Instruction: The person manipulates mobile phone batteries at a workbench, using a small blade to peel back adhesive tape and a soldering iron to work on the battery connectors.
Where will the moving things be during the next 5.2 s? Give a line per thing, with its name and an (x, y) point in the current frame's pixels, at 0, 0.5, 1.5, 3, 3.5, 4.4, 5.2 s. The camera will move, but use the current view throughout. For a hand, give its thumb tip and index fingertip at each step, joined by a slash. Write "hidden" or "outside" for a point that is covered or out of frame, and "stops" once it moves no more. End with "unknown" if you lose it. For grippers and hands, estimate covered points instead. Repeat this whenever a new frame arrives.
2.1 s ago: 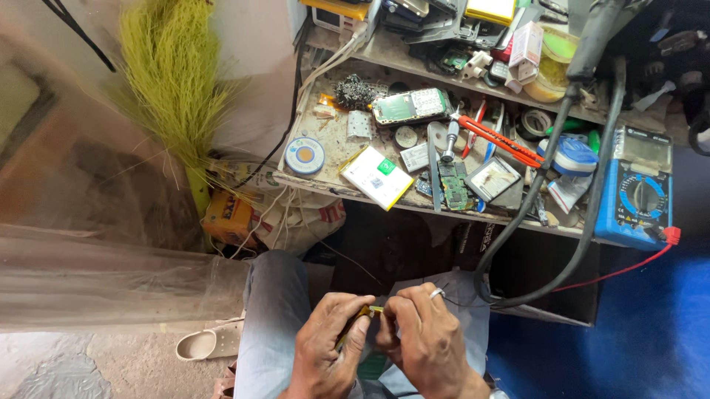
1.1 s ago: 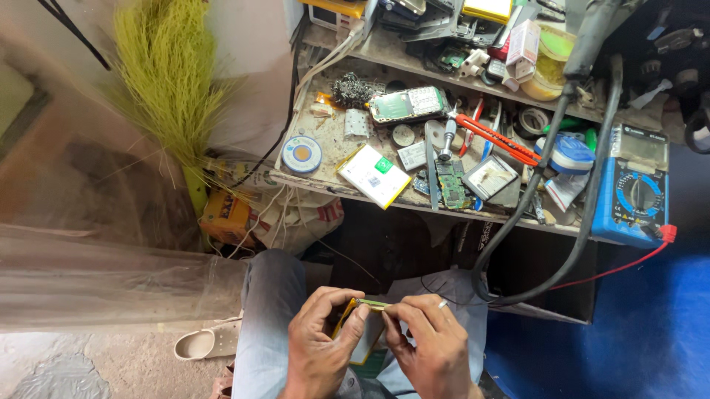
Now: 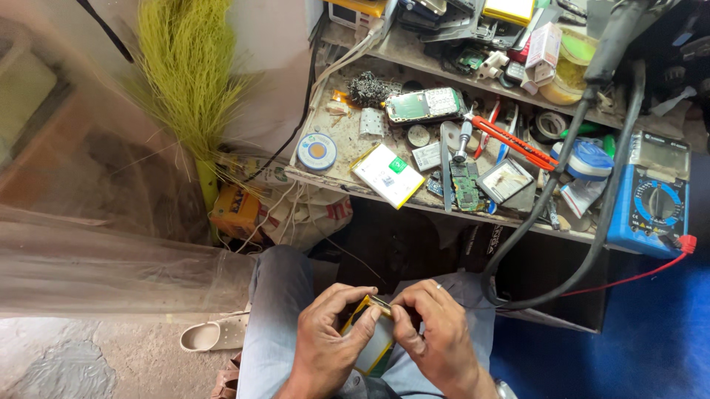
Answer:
yellow-edged silver battery with black tape: (372, 336) (371, 337) (368, 338) (328, 161) (344, 148) stops
white battery with green sticker: (388, 175) (388, 175) (388, 175) (418, 195) (430, 225) (435, 292) (428, 309)
crumpled yellow tape scrap: hidden hidden hidden hidden hidden (397, 294) (395, 330)
left hand: (374, 315)/(372, 293) (373, 313)/(374, 295) (379, 313)/(377, 298) (330, 140)/(340, 129) (397, 218)/(386, 197) (387, 319)/(395, 305) (390, 330)/(390, 325)
right hand: (393, 309)/(400, 304) (395, 310)/(394, 318) (395, 305)/(387, 312) (434, 234)/(423, 229) (448, 267)/(435, 266) (431, 317)/(443, 311) (427, 336)/(440, 330)

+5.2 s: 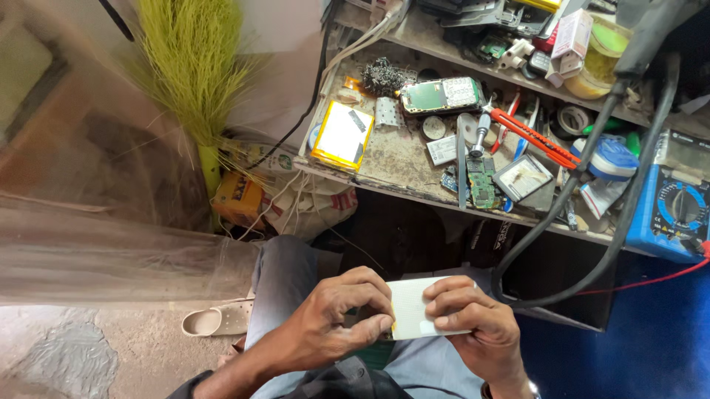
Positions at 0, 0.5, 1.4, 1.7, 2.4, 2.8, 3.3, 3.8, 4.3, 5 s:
white battery with green sticker: (427, 307) (428, 314) (455, 333) (459, 316) (423, 303) (425, 307) (422, 307) (419, 312) (417, 310) (419, 316)
crumpled yellow tape scrap: (393, 326) (393, 329) (318, 252) hidden hidden hidden hidden hidden hidden hidden
pale yellow tape strip: hidden hidden hidden hidden hidden hidden (402, 276) (399, 281) (392, 287) (391, 288)
left hand: (388, 325)/(388, 321) (387, 329)/(387, 330) (303, 248)/(311, 248) (315, 270)/(323, 253) (386, 292)/(381, 273) (399, 286)/(396, 278) (390, 281)/(394, 287) (392, 286)/(393, 291) (390, 279)/(399, 287) (388, 287)/(386, 277)
right hand: (426, 333)/(439, 327) (429, 339)/(443, 334) (475, 350)/(477, 349) (480, 322)/(478, 312) (441, 306)/(426, 289) (438, 309)/(426, 293) (437, 308)/(426, 291) (433, 310)/(420, 297) (435, 304)/(419, 295) (428, 314)/(418, 303)

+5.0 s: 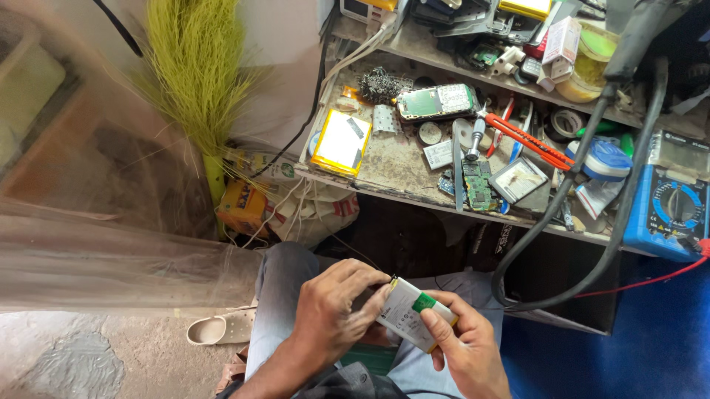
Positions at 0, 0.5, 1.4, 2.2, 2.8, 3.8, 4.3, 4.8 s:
white battery with green sticker: (416, 315) (414, 321) (416, 313) (453, 313) (527, 330) (509, 320) hidden hidden
pale yellow tape strip: (389, 288) (386, 297) (380, 313) (419, 292) hidden (505, 179) hidden hidden
left hand: (386, 288)/(384, 278) (388, 294)/(380, 289) (383, 333)/(377, 324) (386, 282)/(380, 281) (496, 166)/(478, 168) (483, 170)/(470, 161) (576, 323)/(563, 302) (488, 326)/(490, 321)
right hand: (427, 315)/(417, 304) (417, 322)/(413, 307) (426, 309)/(419, 294) (470, 310)/(462, 290) (546, 331)/(539, 313) (530, 322)/(522, 303) unknown

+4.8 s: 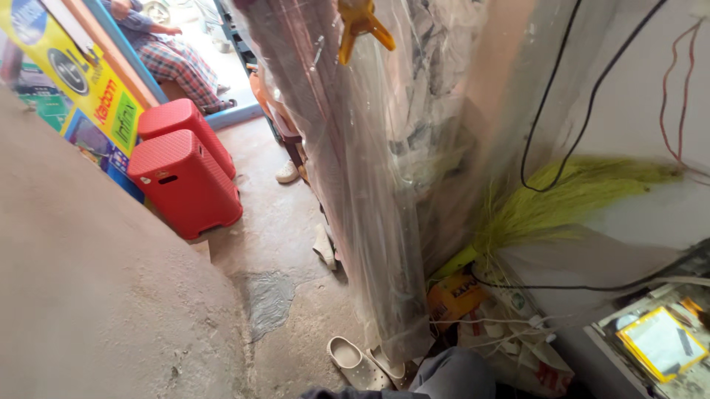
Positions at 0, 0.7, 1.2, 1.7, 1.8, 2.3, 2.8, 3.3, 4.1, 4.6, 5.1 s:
white battery with green sticker: hidden (518, 380) (535, 394) (530, 393) (529, 392) (530, 393) (535, 396) (531, 396) outside outside outside
left hand: outside (480, 346)/(481, 355) (493, 357)/(494, 366) (497, 353)/(496, 361) (497, 352)/(497, 360) (495, 352)/(497, 359) (493, 367)/(497, 371) (488, 373)/(492, 377) (489, 382)/(488, 392) (482, 382)/(480, 384) (482, 379)/(477, 377)
right hand: (548, 357)/(549, 339) (521, 383)/(506, 371) (536, 398)/(521, 385) (531, 396)/(518, 381) (531, 396)/(518, 382) (532, 397)/(517, 384) outside/(523, 388) outside/(520, 389) outside/(522, 392) outside/(518, 392) outside/(514, 395)

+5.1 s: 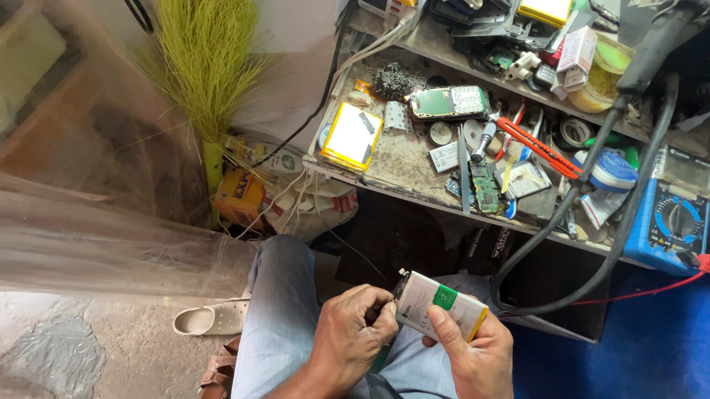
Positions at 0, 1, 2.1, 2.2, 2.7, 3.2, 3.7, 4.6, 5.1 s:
white battery with green sticker: (442, 309) (444, 308) (437, 313) (437, 313) (434, 314) (434, 313) (438, 315) (438, 309) (403, 195)
left hand: (394, 306)/(391, 305) (393, 308)/(396, 304) (398, 294)/(400, 295) (397, 292)/(400, 296) (394, 289)/(400, 295) (392, 287)/(399, 293) (390, 293)/(398, 298) (400, 327)/(400, 305) (385, 238)/(398, 217)
right hand: (436, 313)/(432, 305) (439, 311)/(435, 299) (433, 317)/(430, 308) (432, 317)/(429, 307) (431, 317)/(427, 308) (431, 317)/(426, 307) (437, 318)/(431, 308) (437, 311)/(433, 299) (431, 207)/(430, 185)

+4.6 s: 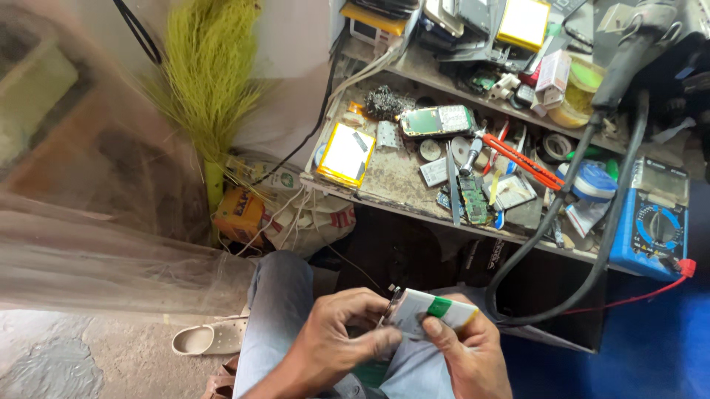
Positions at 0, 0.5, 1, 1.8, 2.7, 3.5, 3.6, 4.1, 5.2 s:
white battery with green sticker: (430, 316) (396, 205) (392, 196) (393, 189) stops
left hand: (393, 334)/(393, 313) (377, 248)/(388, 228) (374, 233)/(381, 235) (390, 234)/(396, 234) (392, 239)/(395, 238) (390, 239)/(394, 236) (391, 240)/(395, 236) (312, 252)/(315, 244) (341, 233)/(348, 231)
right hand: (429, 318)/(426, 306) (420, 218)/(418, 197) (411, 205)/(417, 192) (409, 219)/(411, 205) (406, 219)/(410, 210) (406, 219)/(410, 210) (407, 218)/(411, 208) (489, 229)/(489, 227) (489, 243)/(490, 241)

